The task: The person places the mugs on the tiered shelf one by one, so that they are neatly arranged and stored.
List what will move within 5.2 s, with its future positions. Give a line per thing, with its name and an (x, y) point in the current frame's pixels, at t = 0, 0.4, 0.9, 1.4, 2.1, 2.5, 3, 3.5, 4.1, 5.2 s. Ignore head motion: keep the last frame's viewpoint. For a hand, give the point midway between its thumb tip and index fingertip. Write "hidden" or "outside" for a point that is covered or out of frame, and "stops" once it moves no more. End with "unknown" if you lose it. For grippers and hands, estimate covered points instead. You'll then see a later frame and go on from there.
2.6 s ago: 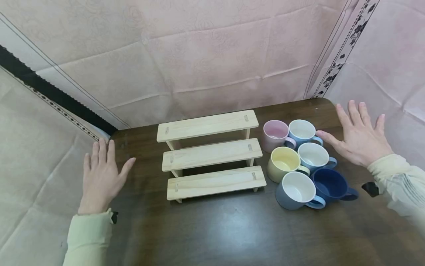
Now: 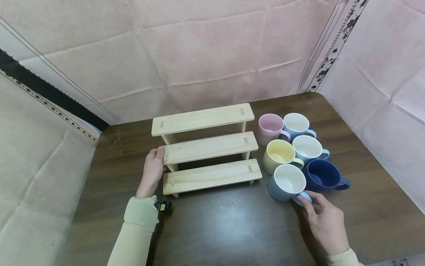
light blue mug: (287, 183) (286, 184) (282, 184) (257, 161) (210, 117) (189, 107) (184, 106) stops
right hand: (301, 195) (302, 196) (300, 195) (277, 167) (225, 117) (203, 106) (196, 105) (193, 109) (192, 110) (344, 160)

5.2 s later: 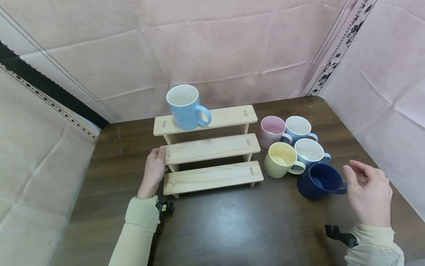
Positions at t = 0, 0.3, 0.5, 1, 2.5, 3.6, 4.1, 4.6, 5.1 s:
dark blue mug: (319, 182) (319, 182) (319, 182) (320, 182) (320, 187) (310, 133) (269, 112) (244, 103) (229, 103)
right hand: (346, 164) (345, 173) (342, 176) (339, 186) (340, 192) (333, 139) (289, 114) (262, 103) (245, 101)

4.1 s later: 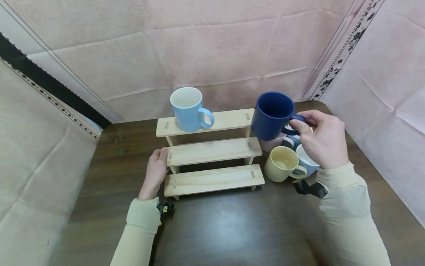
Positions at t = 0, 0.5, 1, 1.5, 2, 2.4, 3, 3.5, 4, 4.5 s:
dark blue mug: (272, 116) (247, 106) (232, 106) (228, 105) stops
right hand: (292, 118) (265, 107) (248, 104) (243, 104) (267, 118) (309, 153) (311, 171) (304, 172) (304, 173) (298, 173)

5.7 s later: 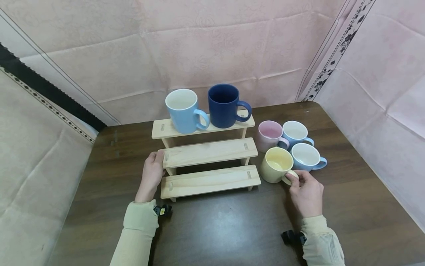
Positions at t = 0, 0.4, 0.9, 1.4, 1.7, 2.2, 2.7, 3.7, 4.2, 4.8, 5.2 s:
yellow mug: (277, 165) (278, 166) (283, 162) (272, 159) (254, 157) (217, 150) (199, 145) (190, 147) stops
right hand: (289, 173) (292, 173) (299, 169) (289, 167) (271, 163) (233, 153) (214, 147) (204, 148) (203, 149) (238, 149) (311, 147)

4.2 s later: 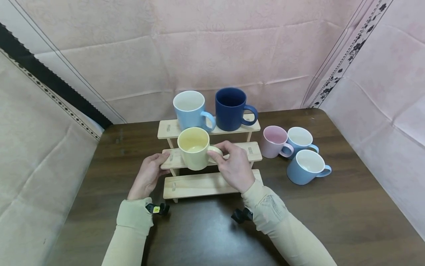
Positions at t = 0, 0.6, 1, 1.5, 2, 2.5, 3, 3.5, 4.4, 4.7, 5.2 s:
light blue mug: (305, 167) (305, 167) (305, 167) (305, 167) (307, 166) (305, 168) (303, 170) (303, 171) (303, 166) (296, 161) (268, 150)
right hand: (208, 151) (243, 152) (316, 153) (326, 160) (324, 164) (323, 168) (320, 174) (318, 178) (321, 173) (315, 168) (286, 155)

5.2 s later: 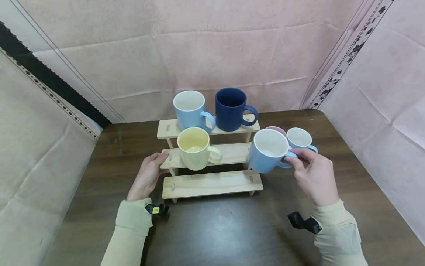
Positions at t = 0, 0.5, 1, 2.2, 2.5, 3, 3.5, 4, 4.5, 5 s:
light blue mug: (268, 151) (247, 148) (239, 148) stops
pink mug: (280, 131) (280, 131) (280, 131) (280, 131) (280, 131) (280, 131) (276, 141) (275, 142) (275, 144) (276, 148)
right hand: (286, 155) (265, 150) (256, 149) (290, 136) (292, 142) (287, 144) (284, 147) (284, 150) (282, 151) (285, 154)

